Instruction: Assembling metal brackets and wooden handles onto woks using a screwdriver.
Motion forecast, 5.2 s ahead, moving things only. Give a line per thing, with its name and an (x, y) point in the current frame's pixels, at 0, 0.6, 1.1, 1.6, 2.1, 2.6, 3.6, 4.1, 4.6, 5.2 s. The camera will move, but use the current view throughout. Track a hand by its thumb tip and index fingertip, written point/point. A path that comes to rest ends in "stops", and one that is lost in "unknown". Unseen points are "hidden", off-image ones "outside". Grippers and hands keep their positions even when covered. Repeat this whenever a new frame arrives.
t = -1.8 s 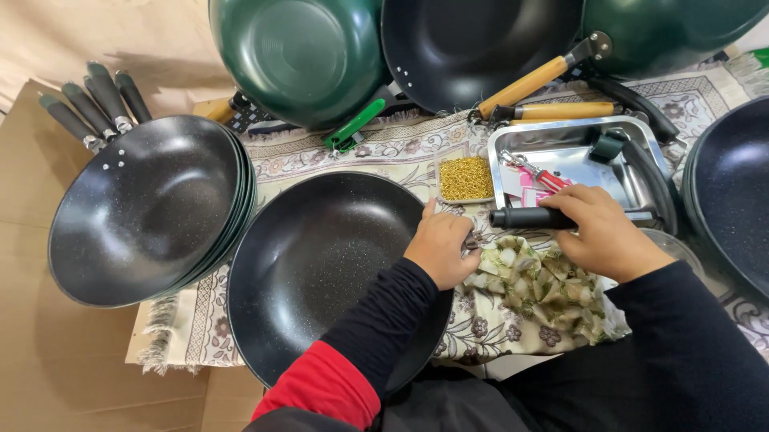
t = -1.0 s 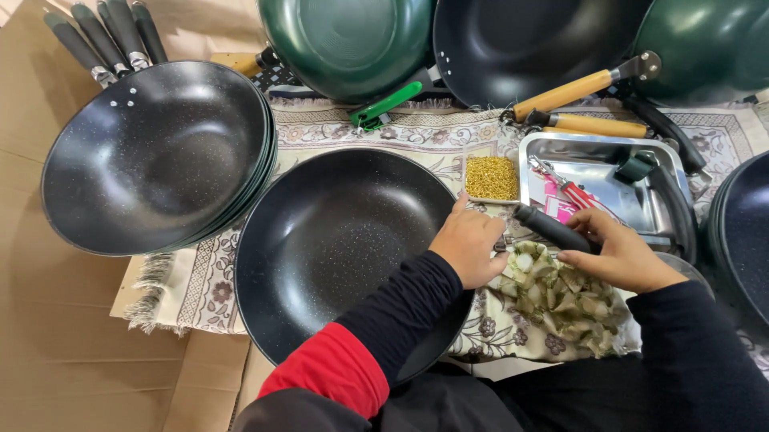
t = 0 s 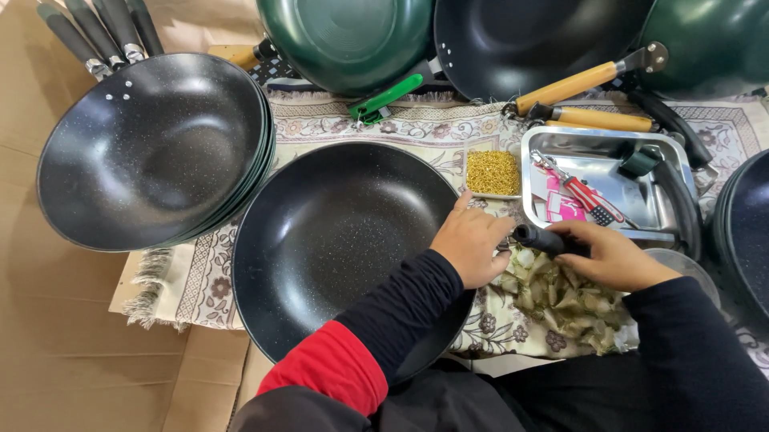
left hand: (503, 253)/(510, 226) (508, 252)/(504, 230) (508, 253)/(496, 240) (509, 254)/(497, 241) (510, 256)/(498, 243) (510, 257)/(500, 241) (510, 258)/(505, 236) (507, 256)/(506, 238) (513, 256)/(499, 246) (510, 261)/(510, 226)
right hand: (559, 260)/(547, 229) (564, 262)/(553, 233) (567, 260)/(558, 234) (572, 257)/(560, 228) (570, 259)/(555, 231) (567, 259)/(554, 231) (570, 258)/(556, 230) (576, 253)/(557, 229) (586, 248)/(565, 237) (554, 254)/(546, 233)

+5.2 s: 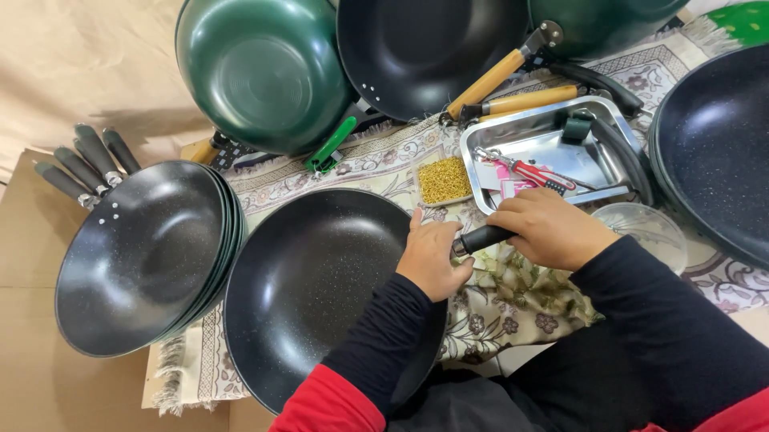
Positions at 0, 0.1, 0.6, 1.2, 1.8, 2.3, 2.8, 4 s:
straight black wok handle: (500, 233) (501, 232) (522, 250) (518, 227) stops
left hand: (470, 260)/(460, 228) (471, 260)/(460, 229) (485, 275)/(476, 253) (485, 281)/(475, 265) (486, 280)/(478, 263) (486, 281)/(477, 267) (488, 284)/(480, 267) (483, 280)/(474, 259)
right hand: (511, 241)/(497, 224) (510, 241)/(498, 226) (513, 272)/(502, 246) (564, 163)/(554, 154) (539, 188)/(549, 181) (531, 188)/(543, 174) (637, 110)/(621, 103) (540, 172)/(547, 171)

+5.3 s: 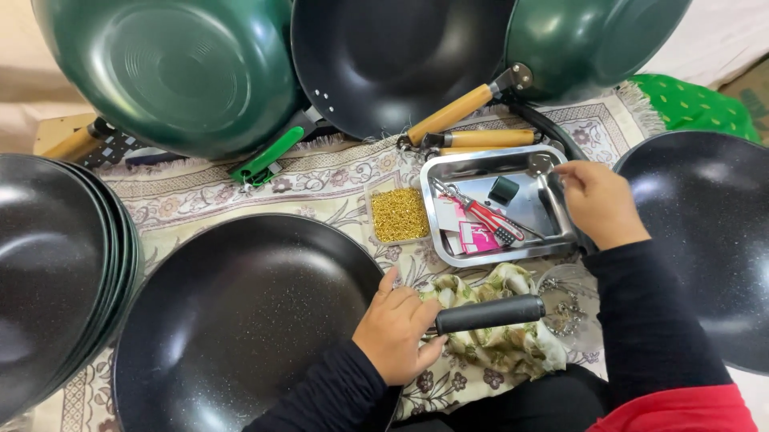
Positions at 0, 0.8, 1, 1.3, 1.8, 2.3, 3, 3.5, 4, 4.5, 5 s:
red flag-pattern screwdriver: (484, 217) (484, 217) (484, 217) (484, 217) (484, 217) (484, 217) (484, 217) (483, 216) (489, 216) (511, 218) (511, 218)
long metal eye bolt: (499, 215) (496, 208) (500, 201) (533, 194) (584, 194) (521, 187) (498, 213) (499, 216) (490, 215) (495, 215) (497, 217)
left hand: (443, 334)/(433, 313) (445, 332)/(435, 313) (443, 325)/(431, 310) (436, 313)/(421, 285) (452, 226)/(446, 208) (442, 187)/(441, 184) (456, 202)/(455, 201) (466, 216)/(470, 204) (463, 210)/(466, 201) (459, 217)/(472, 201) (467, 221)/(480, 207)
right hand: (573, 180)/(557, 172) (528, 222)/(520, 214) (535, 207)/(521, 197) (559, 195)/(550, 188) (599, 200)/(584, 188) (581, 198)/(562, 185) (519, 221)/(509, 213) (487, 226)/(486, 199) (483, 219)/(481, 214) (485, 217)/(500, 196) (487, 212)/(493, 214)

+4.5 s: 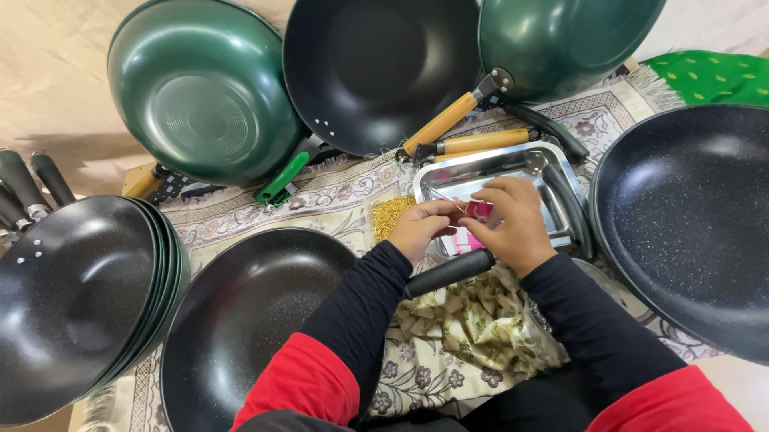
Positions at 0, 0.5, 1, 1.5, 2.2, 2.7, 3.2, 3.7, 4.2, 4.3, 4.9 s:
long metal eye bolt: (463, 212) (465, 214) (463, 219) (464, 221) (468, 223) (466, 222) (464, 226) stops
left hand: (447, 219)/(460, 203) (455, 222)/(466, 208) stops
right hand: (465, 216)/(475, 195) (468, 211)/(471, 213) (467, 214)/(468, 214) (462, 214)/(464, 213) (474, 212)/(472, 201) (472, 213)/(470, 209) (469, 214)/(468, 211) (463, 218)/(462, 215) stops

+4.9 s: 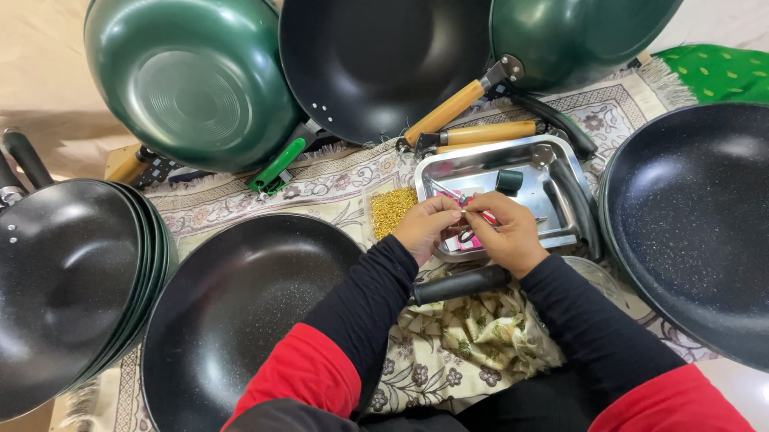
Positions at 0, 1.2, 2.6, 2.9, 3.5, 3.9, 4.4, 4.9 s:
long metal eye bolt: (465, 227) (465, 228) (463, 219) (468, 227) (478, 242) stops
left hand: (462, 214)/(462, 210) (463, 218)/(461, 213) (457, 208)/(461, 205) (437, 196)/(439, 192) (395, 181)/(392, 168) (430, 205)/(435, 199) (463, 237)/(460, 242) (456, 245)/(459, 247)
right hand: (468, 212)/(466, 209) (467, 214)/(461, 215) (476, 207)/(467, 199) (482, 209)/(470, 201) (482, 216)/(475, 206) (501, 229)/(495, 219) (532, 201)/(524, 197) (507, 236)/(506, 234)

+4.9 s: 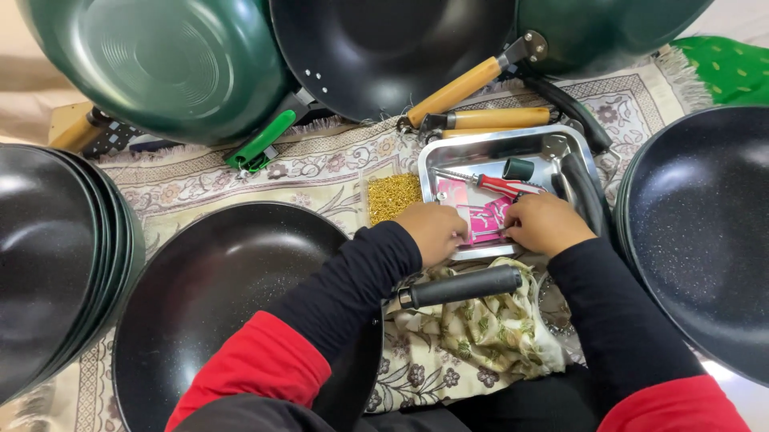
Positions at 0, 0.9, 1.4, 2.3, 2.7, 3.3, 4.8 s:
long metal eye bolt: (487, 235) (526, 149) (504, 155) (504, 161) (590, 153) (615, 214) (444, 234)
dark green handle end cap: (518, 169) (518, 169) (515, 169) (479, 203) (474, 203) (467, 212) (414, 226)
left hand: (460, 240)/(463, 241) (446, 199)/(450, 178) (456, 214)/(462, 201) (473, 210)/(474, 176) (465, 207)/(466, 173) (461, 215)/(459, 188) (433, 245)/(424, 208)
right hand: (511, 230)/(509, 228) (533, 176)/(533, 167) (516, 171)/(517, 153) (505, 170)/(494, 180) (567, 169)/(565, 154) (594, 196)/(605, 193) (477, 233)/(469, 222)

